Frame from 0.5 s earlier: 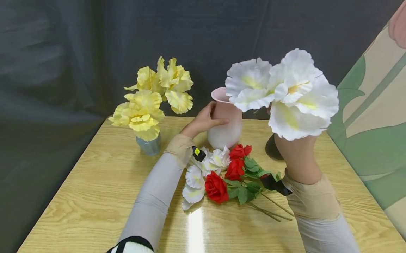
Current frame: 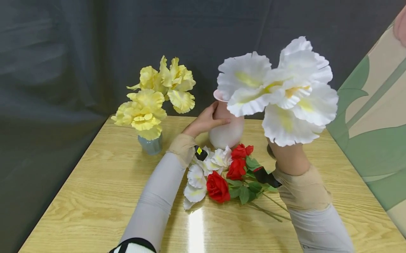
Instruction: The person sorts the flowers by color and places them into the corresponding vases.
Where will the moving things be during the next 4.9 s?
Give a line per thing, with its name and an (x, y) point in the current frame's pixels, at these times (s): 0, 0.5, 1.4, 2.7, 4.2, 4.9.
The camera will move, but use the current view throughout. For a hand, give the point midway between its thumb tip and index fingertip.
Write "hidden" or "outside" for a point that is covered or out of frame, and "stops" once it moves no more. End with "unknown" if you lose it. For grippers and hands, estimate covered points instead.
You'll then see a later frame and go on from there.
white iris flower: hidden (263, 75) (246, 87) (241, 92) stops
white iris flower: (195, 184) (195, 184) (195, 184) (195, 184) (199, 193) (212, 197)

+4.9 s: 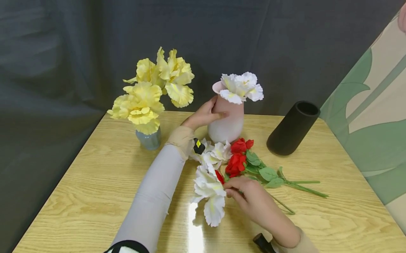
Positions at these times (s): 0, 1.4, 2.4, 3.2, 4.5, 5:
white iris flower: (210, 193) hidden (382, 125) (330, 100) hidden (253, 85)

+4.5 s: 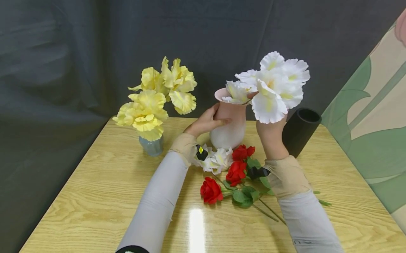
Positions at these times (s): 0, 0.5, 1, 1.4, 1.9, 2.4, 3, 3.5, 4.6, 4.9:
white iris flower: (215, 160) (215, 160) (215, 160) (215, 160) (215, 160) (215, 160) (212, 158) (210, 158) (208, 162) (206, 165)

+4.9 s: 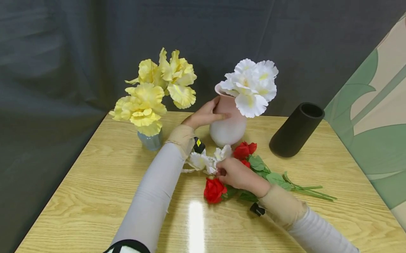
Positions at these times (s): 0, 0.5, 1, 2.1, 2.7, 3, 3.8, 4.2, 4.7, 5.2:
white iris flower: (206, 161) (206, 163) (216, 145) (240, 106) (300, 68) (369, 57) (395, 81) (355, 60) (282, 64) (258, 70)
left hand: (233, 104) (233, 104) (233, 104) (234, 116) (234, 108) (233, 108) (233, 106) stops
right hand: (225, 178) (229, 179) (237, 166) (241, 135) (267, 103) (291, 89) (318, 84) (286, 80) (261, 86) (250, 90)

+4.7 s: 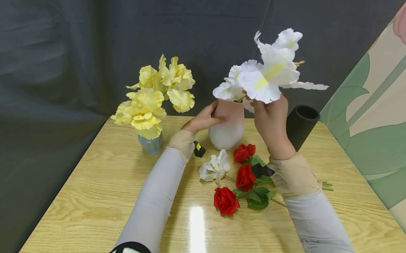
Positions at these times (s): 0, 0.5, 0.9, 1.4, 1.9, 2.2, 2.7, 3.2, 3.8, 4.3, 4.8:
white iris flower: (276, 68) (254, 74) (249, 78) stops
white iris flower: (216, 167) (216, 167) (216, 167) (216, 167) (216, 167) (216, 167) (216, 167) (214, 167) (213, 167) (215, 165) (220, 151)
right hand: (257, 89) (247, 94) (244, 99) (253, 109) (241, 143) (235, 160) (237, 177) (238, 178) (239, 175) (242, 174) (239, 163)

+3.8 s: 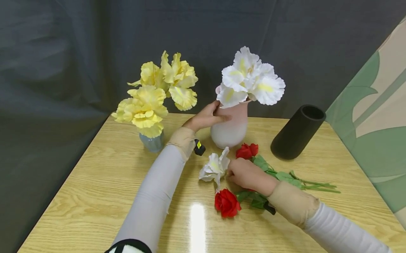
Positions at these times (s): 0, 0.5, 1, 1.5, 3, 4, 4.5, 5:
white iris flower: (215, 167) (217, 166) (222, 152) (230, 139) hidden hidden (280, 84) (261, 89)
right hand: (241, 175) (244, 175) (242, 163) (246, 152) unknown

